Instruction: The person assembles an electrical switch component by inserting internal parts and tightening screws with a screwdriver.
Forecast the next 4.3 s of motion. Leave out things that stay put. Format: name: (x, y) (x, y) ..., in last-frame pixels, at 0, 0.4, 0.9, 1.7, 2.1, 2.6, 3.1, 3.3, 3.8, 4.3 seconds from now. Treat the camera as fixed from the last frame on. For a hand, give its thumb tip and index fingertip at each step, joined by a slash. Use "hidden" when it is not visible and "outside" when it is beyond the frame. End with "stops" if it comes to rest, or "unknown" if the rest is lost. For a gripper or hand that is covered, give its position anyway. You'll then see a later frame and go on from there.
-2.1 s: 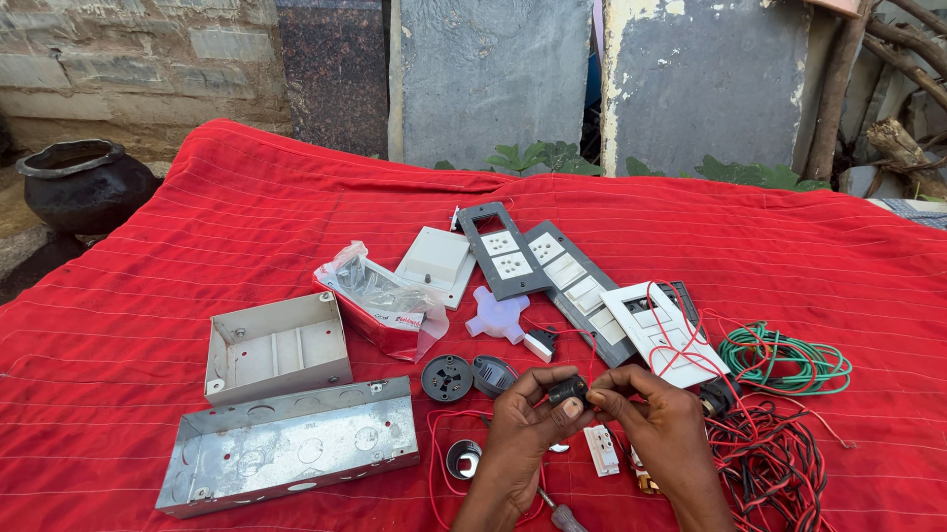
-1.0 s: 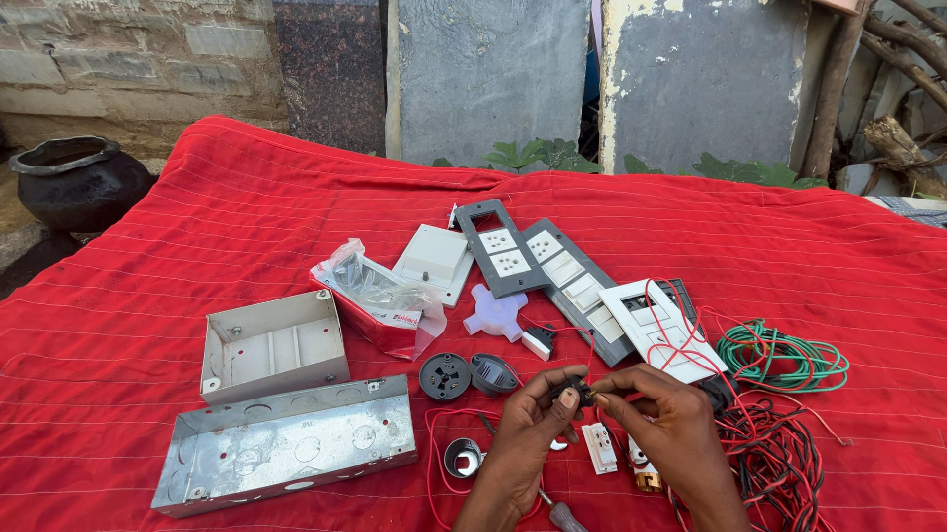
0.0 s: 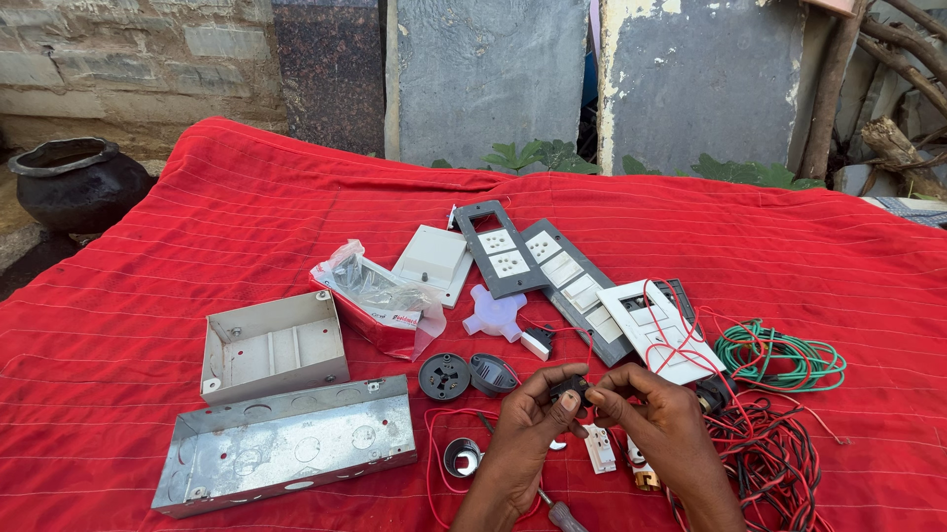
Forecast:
left hand: (578, 392)/(586, 373) (578, 391)/(584, 369) (578, 390)/(584, 371) (560, 385)/(556, 366) (548, 378)/(542, 367) (524, 403)/(536, 381) (538, 394)/(525, 401) (544, 390)/(527, 400) (542, 385)/(541, 373) (543, 383)/(548, 369)
right hand: (600, 394)/(594, 393) (603, 397)/(596, 386) (592, 390)/(602, 398) (567, 403)/(570, 349) (553, 394)/(561, 355) (549, 406)/(551, 367) (550, 409)/(546, 370) (551, 405)/(547, 367) (568, 396)/(572, 357) (563, 400)/(566, 357)

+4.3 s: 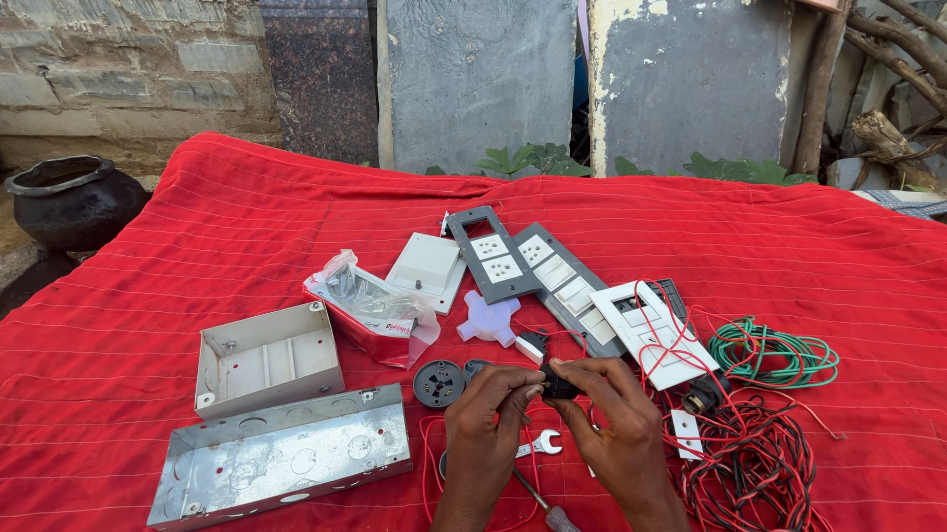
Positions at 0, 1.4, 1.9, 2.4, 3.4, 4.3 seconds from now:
small black cylindrical electrical component: (559, 383) (559, 383) (555, 384) (562, 408) (550, 381) (596, 389)
left hand: (534, 387)/(539, 373) (542, 386)/(538, 380) (542, 385)/(534, 381) (551, 402)/(543, 397) (562, 402)/(550, 355) (612, 411)/(608, 369)
right hand: (555, 403)/(556, 360) (553, 404)/(556, 361) (553, 406)/(552, 363) (563, 434)/(555, 384) (557, 403)/(558, 362) (622, 379)/(616, 380)

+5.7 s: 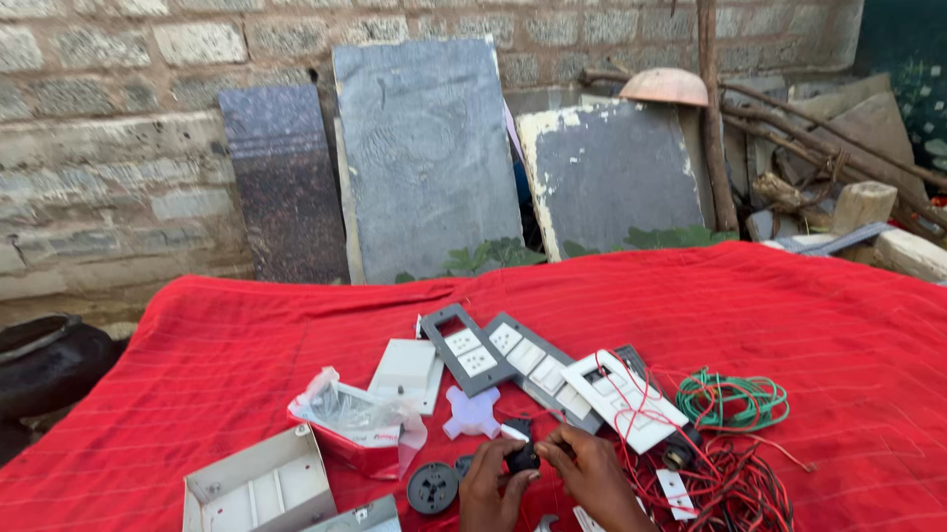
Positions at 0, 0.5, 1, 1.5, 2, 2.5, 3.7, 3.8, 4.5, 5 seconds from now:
left hand: (533, 472)/(519, 444) (524, 475)/(512, 447) (517, 476)/(503, 443) (514, 477)/(502, 445) (524, 485)/(513, 453) (515, 472)/(515, 452) (524, 480)/(528, 454) stops
right hand: (540, 447)/(549, 450) (536, 453)/(540, 455) (534, 445)/(523, 431) (536, 445)/(543, 465) (528, 446)/(546, 461) (528, 456)/(543, 455) (537, 467)/(526, 454) (539, 467)/(528, 455) (532, 469)/(525, 456) (542, 475)/(515, 460)

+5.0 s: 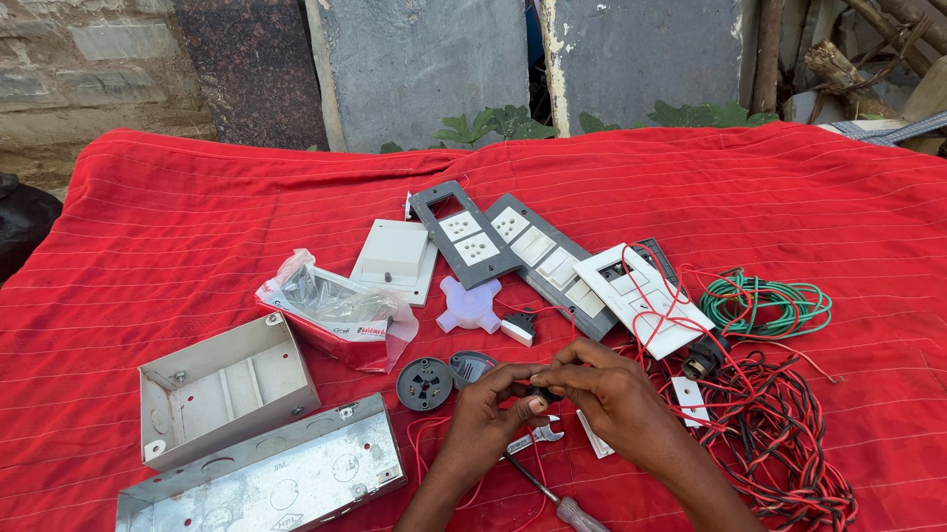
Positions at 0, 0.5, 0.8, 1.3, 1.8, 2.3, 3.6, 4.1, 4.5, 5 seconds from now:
small black cylindrical electrical component: (540, 390) (543, 388) (544, 386) (544, 387) (541, 389) (542, 390) (542, 391) (543, 391) (559, 420) (572, 490)
left hand: (544, 398)/(547, 372) (543, 396)/(546, 374) (544, 394)/(545, 370) (544, 396)/(546, 372) (542, 398)/(545, 374) (542, 396)/(545, 372) (544, 398)/(546, 376) (544, 399)/(547, 374) (555, 434)/(554, 401) (566, 496)/(572, 465)
right hand: (564, 391)/(535, 375) (559, 387)/(537, 367) (559, 384)/(547, 369) (562, 381)/(547, 368) (562, 389)/(544, 377) (562, 389)/(546, 382) (562, 389)/(543, 379) (563, 385)/(547, 377) (577, 411)/(562, 396) (593, 482)/(583, 474)

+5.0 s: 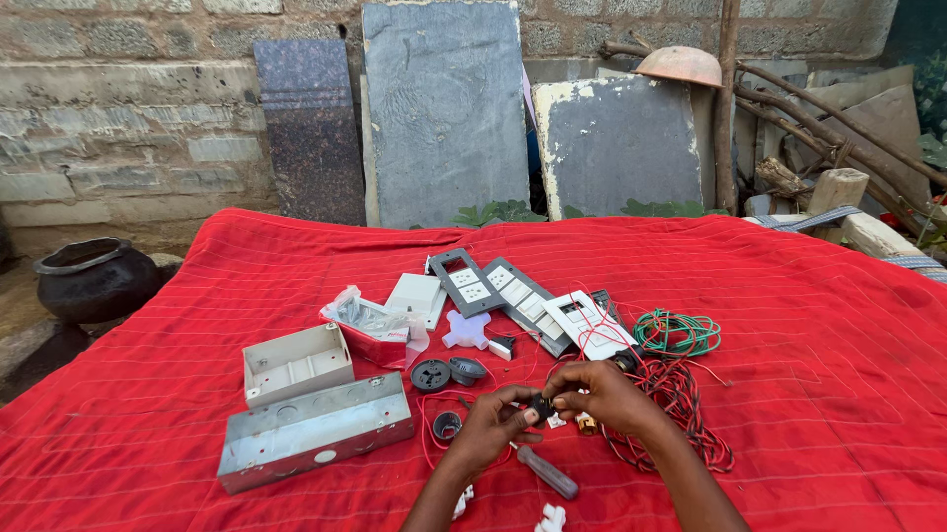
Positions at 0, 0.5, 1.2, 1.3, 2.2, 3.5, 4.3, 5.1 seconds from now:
small black cylindrical electrical component: (540, 408) (534, 416) (533, 406) (532, 404) (521, 391) (528, 390) stops
left hand: (535, 412)/(543, 395) (533, 422)/(536, 399) (539, 419)/(535, 391) (537, 417)/(534, 389) (525, 404)/(517, 376) (533, 404)/(525, 376) stops
right hand: (554, 400)/(548, 396) (560, 396)/(559, 390) (549, 408)/(548, 398) (552, 407)/(550, 397) (573, 409)/(571, 399) (549, 398)/(542, 385) stops

